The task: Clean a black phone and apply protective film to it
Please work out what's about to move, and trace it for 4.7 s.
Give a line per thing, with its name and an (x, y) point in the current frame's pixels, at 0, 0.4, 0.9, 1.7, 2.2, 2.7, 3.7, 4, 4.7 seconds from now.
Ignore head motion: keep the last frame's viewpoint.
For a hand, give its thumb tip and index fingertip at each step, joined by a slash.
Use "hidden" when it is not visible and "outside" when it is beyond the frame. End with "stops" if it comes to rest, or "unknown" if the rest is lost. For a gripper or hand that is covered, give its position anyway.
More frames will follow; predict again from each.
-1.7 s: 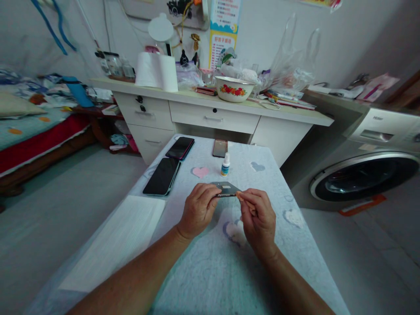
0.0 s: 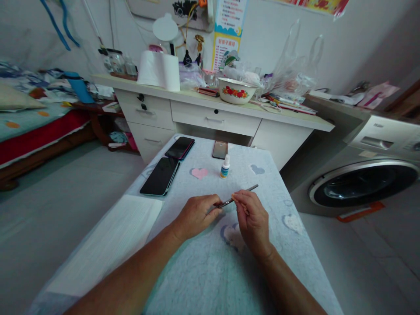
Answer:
black phone with gray back and white sticker: (232, 200) (231, 198) (228, 200) (226, 197) (225, 197) (224, 197) (224, 197) (224, 196) (232, 196)
left hand: (220, 212)/(221, 210) (217, 210)/(219, 209) (216, 206)/(220, 206) (211, 202)/(215, 201) (208, 200)/(211, 200) (208, 200)/(211, 198) (209, 199)/(212, 195) stops
right hand: (239, 203)/(232, 197) (232, 203)/(224, 199) (245, 196)/(240, 191) (244, 196)/(240, 191) (246, 196)/(241, 192) (247, 195)/(242, 192) (233, 193)/(227, 190) (235, 193)/(230, 190) (212, 201)/(203, 194)

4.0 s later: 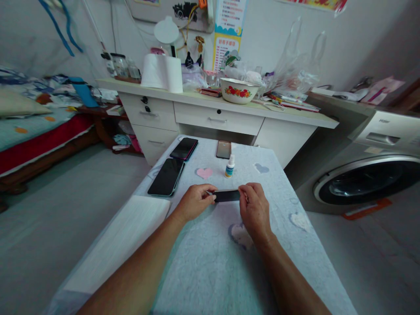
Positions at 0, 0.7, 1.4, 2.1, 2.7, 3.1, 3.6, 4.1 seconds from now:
black phone with gray back and white sticker: (231, 195) (240, 195) (233, 195) (234, 195) (240, 194) (234, 195) (232, 194) (230, 193)
left hand: (216, 197)/(219, 193) (215, 199)/(222, 194) (217, 195)/(219, 194) (216, 196)/(218, 194) (216, 196)/(218, 194) (217, 197)/(218, 195) (213, 193)/(214, 191) (210, 191)/(211, 189)
right hand: (243, 192)/(237, 189) (220, 200)/(211, 194) (230, 196)/(223, 192) (232, 195)/(225, 192) (225, 198)/(217, 194) (233, 195)/(225, 193) (254, 190)/(249, 187) (252, 190)/(247, 187)

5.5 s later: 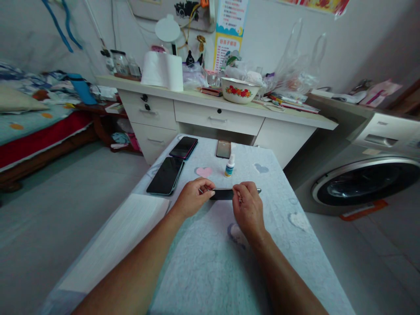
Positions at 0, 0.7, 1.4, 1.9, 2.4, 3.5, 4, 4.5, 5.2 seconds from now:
black phone with gray back and white sticker: (230, 194) (239, 194) (231, 193) stops
right hand: (237, 192)/(232, 188) (219, 199)/(211, 193) (249, 190)/(243, 186) (259, 187)/(256, 185) (260, 187)/(259, 188) (260, 188)/(259, 188) (259, 197)/(253, 198) (258, 193)/(256, 193) (258, 193)/(256, 193)

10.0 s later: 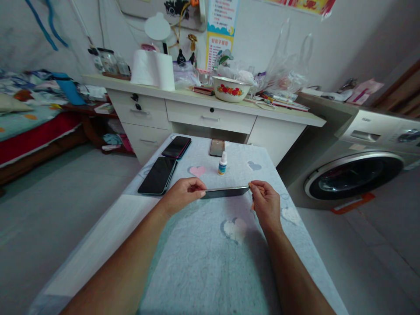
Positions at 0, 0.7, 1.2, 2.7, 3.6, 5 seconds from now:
black phone with gray back and white sticker: (224, 192) (224, 197) (221, 200) stops
left hand: (205, 194)/(205, 192) (204, 207)/(208, 198) (197, 211)/(212, 194) (200, 191)/(206, 187) stops
right hand: (253, 184)/(251, 184) (251, 188)/(250, 188) (242, 197)/(242, 199) (233, 198)/(229, 199) (243, 190)/(239, 190) (242, 192)/(238, 191)

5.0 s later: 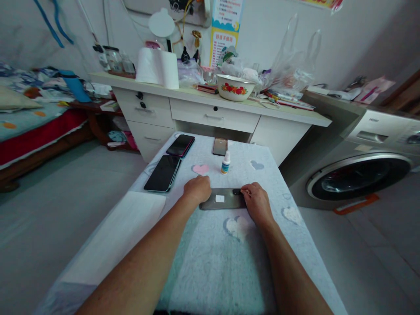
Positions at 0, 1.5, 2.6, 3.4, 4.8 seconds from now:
left hand: (206, 188)/(208, 190) (204, 207)/(211, 188) (205, 183)/(209, 183) (205, 183)/(209, 183) (204, 188)/(209, 187)
right hand: (245, 191)/(241, 191) (235, 188)/(232, 191) (236, 190)/(233, 192) (244, 189)/(241, 190) (237, 193)/(234, 195)

